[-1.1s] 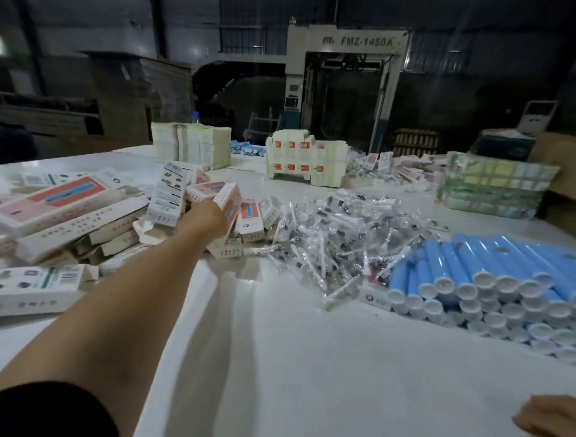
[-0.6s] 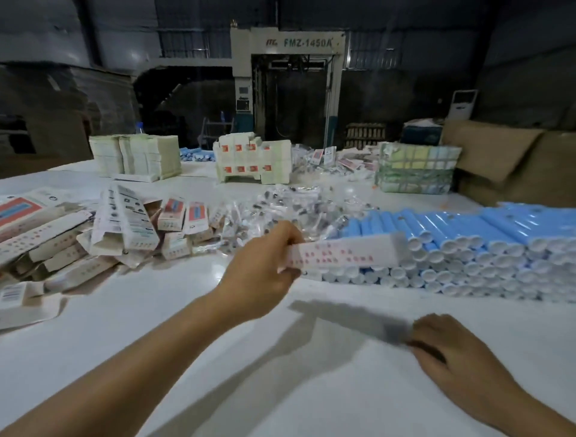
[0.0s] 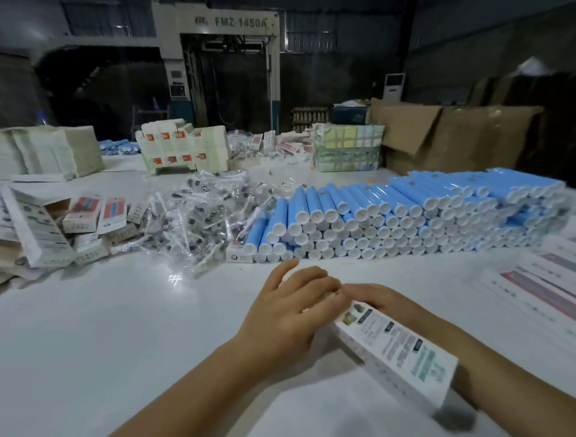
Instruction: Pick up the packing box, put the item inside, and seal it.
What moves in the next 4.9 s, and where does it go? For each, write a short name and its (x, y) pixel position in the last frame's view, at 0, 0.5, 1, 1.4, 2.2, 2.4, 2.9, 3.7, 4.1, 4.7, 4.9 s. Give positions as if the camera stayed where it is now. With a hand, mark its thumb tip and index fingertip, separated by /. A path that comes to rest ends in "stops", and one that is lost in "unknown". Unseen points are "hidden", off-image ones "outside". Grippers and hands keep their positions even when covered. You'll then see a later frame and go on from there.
white printed packing box: hidden (333, 273) (293, 292) (290, 306) (283, 301) (278, 296) (277, 300) (278, 308) (278, 307) (273, 297) (280, 297)
blue tube with white cap: hidden hidden (328, 204) (299, 204) (324, 189) (389, 243) hidden hidden hidden hidden hidden
white applicator in clear wrapper: hidden hidden hidden hidden hidden hidden hidden hidden hidden (348, 258) (339, 267)

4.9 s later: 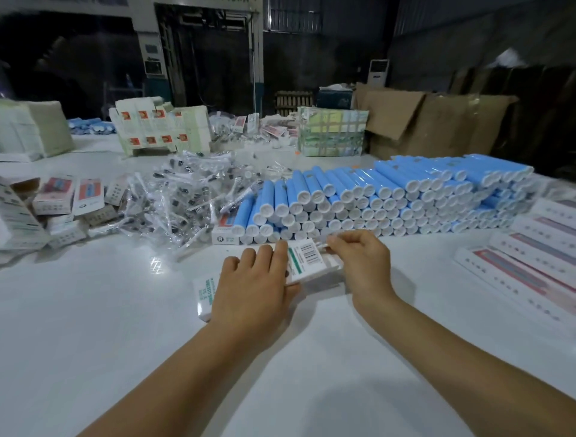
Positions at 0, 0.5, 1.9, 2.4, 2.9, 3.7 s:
white printed packing box: (267, 276) (258, 268) (268, 272) (271, 277) stops
left hand: (300, 277)/(281, 233) (285, 262)/(262, 221) (299, 275)/(277, 232) (307, 289)/(282, 245) (297, 289)/(278, 238) (300, 286)/(278, 241)
right hand: (327, 238)/(332, 239) (343, 241)/(332, 245) (329, 236)/(328, 220) (320, 248)/(310, 248) (321, 246)/(304, 238) (322, 253)/(319, 224)

